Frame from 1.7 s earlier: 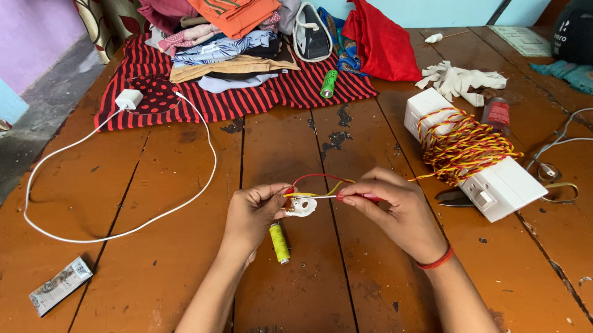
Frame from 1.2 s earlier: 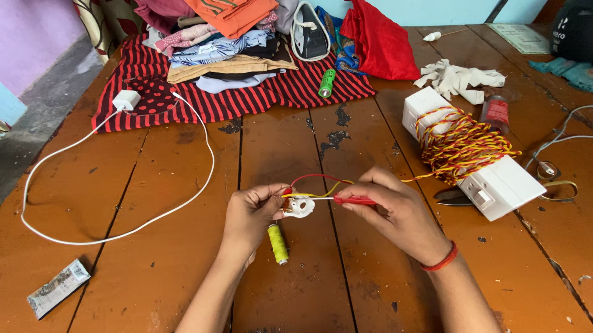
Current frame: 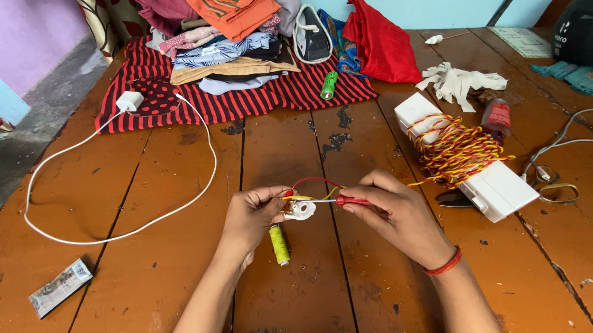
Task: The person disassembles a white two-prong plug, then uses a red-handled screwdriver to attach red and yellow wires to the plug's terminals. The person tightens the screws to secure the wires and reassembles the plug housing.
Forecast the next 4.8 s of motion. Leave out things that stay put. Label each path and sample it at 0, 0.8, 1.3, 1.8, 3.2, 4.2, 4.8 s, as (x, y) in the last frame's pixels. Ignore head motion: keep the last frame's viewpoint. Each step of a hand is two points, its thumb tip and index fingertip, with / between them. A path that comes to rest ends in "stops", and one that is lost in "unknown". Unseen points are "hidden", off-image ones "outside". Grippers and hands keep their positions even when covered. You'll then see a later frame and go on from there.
right hand: (349, 212)/(343, 193) (348, 213)/(341, 191) (344, 209)/(339, 197) (339, 220)/(338, 198) (339, 209)/(337, 196) stops

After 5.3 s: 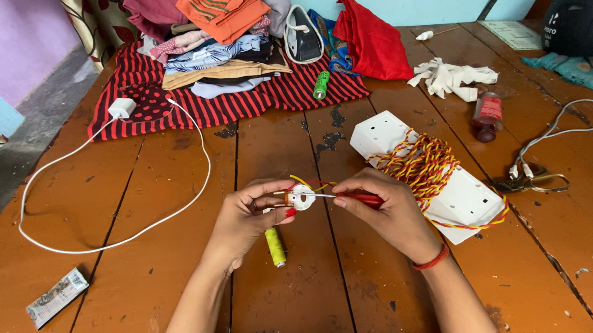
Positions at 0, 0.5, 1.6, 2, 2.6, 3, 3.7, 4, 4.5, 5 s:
white two-prong plug body: (300, 197) (302, 197) (296, 201) (299, 203) (300, 204) (305, 212) (289, 200) (295, 204) stops
red-handled screwdriver: (345, 196) (345, 190) (345, 198) (340, 199) (339, 205) (340, 209) (339, 205) (337, 202) (340, 204) (340, 207)
red and yellow twisted wire: (322, 184) (323, 183) (321, 186) (321, 188) (324, 191) (331, 196) (319, 194) stops
left hand: (290, 213)/(294, 185) (290, 212)/(294, 184) (281, 213)/(289, 186) (284, 215)/(292, 188) (285, 218)/(293, 190) (288, 223)/(298, 198) (280, 213)/(284, 186) (285, 218)/(290, 189) stops
right hand: (338, 203)/(337, 192) (344, 197)/(342, 184) (346, 208)/(343, 190) (340, 209)/(336, 190) (337, 216)/(333, 197) (345, 204)/(335, 202) (334, 210)/(332, 199) (331, 207)/(330, 195) (335, 209)/(331, 196) (334, 216)/(332, 199)

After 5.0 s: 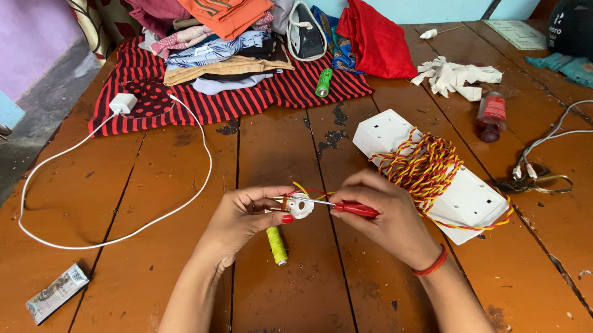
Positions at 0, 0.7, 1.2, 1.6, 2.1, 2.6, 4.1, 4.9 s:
white two-prong plug body: (299, 205) (298, 210) (290, 208) (295, 202) (307, 227) (308, 224) (306, 235) (306, 235)
red-handled screwdriver: (343, 206) (329, 213) (360, 195) (346, 194) (364, 182) (368, 214) (359, 272) (359, 272)
red and yellow twisted wire: (322, 194) (325, 197) (321, 197) (322, 219) (345, 203) (333, 241) (328, 221) (324, 217)
left hand: (285, 218)/(293, 191) (286, 226)/(293, 196) (274, 220)/(285, 191) (277, 198)/(290, 179) (292, 226)/(306, 193) (297, 220)/(299, 205) (307, 205)/(315, 198) (314, 209)/(321, 201)
right hand: (337, 216)/(336, 198) (329, 224)/(330, 208) (348, 202)/(344, 190) (334, 204)/(327, 198) (349, 194)/(347, 187) (362, 227)/(355, 217) (323, 213)/(315, 212) (322, 203)/(319, 196)

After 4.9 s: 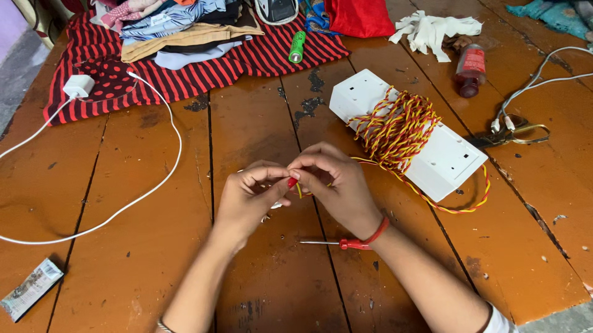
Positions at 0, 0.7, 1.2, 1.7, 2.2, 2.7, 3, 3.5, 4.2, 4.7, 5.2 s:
white two-prong plug body: (276, 203) (276, 203) (276, 203) (276, 203) (276, 203) (276, 203) (276, 203) (276, 203) (276, 203) (319, 240) outside
red and yellow twisted wire: (300, 190) (296, 195) (290, 201) (289, 172) (292, 168) (291, 170) (289, 174) (290, 177) (334, 195) (359, 199) (540, 252)
left hand: (290, 182)/(296, 172) (276, 177)/(284, 170) (271, 184)/(276, 177) (272, 172)/(274, 166) (282, 174)/(287, 167) (281, 176)/(282, 162) (283, 182)/(281, 172) (279, 180)/(286, 176) (291, 224)/(288, 173) (289, 226)/(293, 201) (416, 220)/(427, 204)
right hand: (297, 174)/(294, 168) (292, 184)/(285, 172) (293, 197)/(276, 183) (291, 176)/(291, 164) (298, 171)/(299, 165) (296, 174)/(293, 170) (298, 174)/(296, 165) (300, 182)/(295, 168) (327, 167)/(329, 163) (376, 174)/(367, 174) outside

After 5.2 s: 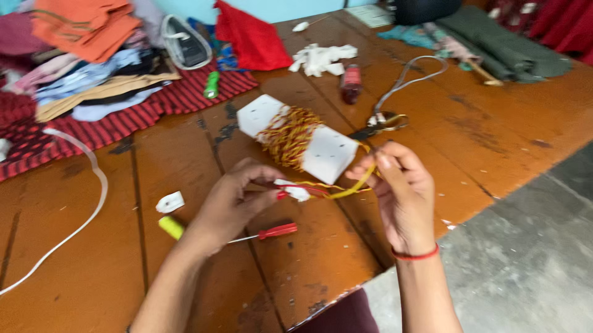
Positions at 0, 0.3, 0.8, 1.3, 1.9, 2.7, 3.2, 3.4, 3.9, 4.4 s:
white two-prong plug body: (293, 191) (438, 212) (445, 223) (438, 212) (419, 214) (422, 221) (429, 222) (431, 223) (413, 201) (287, 189)
red-handled screwdriver: (264, 234) (264, 234) (264, 234) (346, 244) (461, 258) (437, 257) (448, 260) (449, 263) (426, 242) (324, 202)
red and yellow twisted wire: (345, 192) (462, 247) (461, 249) (435, 241) (424, 241) (392, 243) (391, 244) (393, 244) (391, 232) (312, 216)
left hand: (273, 198)/(279, 184) (428, 208)/(430, 201) (443, 213)/(451, 212) (428, 202)/(443, 200) (419, 194)/(431, 212) (420, 200)/(427, 222) (422, 207)/(424, 221) (425, 207)/(431, 221) (405, 187)/(417, 189) (277, 182)/(287, 172)
right hand: (384, 160)/(376, 156) (530, 223)/(523, 219) (532, 244)/(540, 241) (348, 243)/(343, 230) (475, 255)/(475, 243) (461, 259)/(464, 240) (471, 266)/(471, 244) (470, 260)/(469, 246) (442, 239)/(441, 223) (325, 204)/(319, 185)

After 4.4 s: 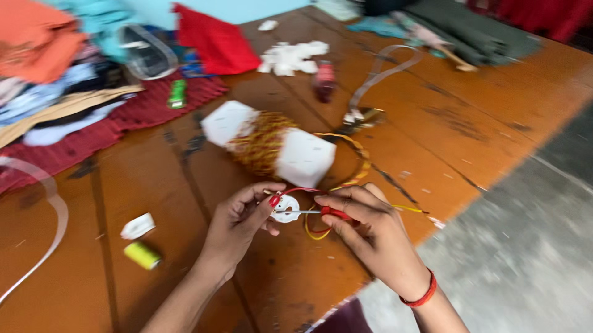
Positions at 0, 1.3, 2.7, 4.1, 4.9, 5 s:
white two-prong plug body: (285, 208) (165, 226) (160, 232) (177, 228) stops
red-handled screwdriver: (329, 213) (207, 223) (201, 224) (191, 258) stops
red and yellow twisted wire: (317, 235) (237, 183) (227, 183) (228, 181) (224, 179) (221, 178)
left hand: (272, 200)/(284, 188) (147, 232)/(153, 213) (160, 248)/(150, 224) (174, 247)/(165, 217) (178, 247)/(170, 219) (176, 247)/(169, 220)
right hand: (329, 223)/(320, 202) (199, 233)/(191, 224) (199, 230)/(190, 229) (182, 249)/(164, 228) (180, 242)/(174, 233) (183, 240)/(177, 233)

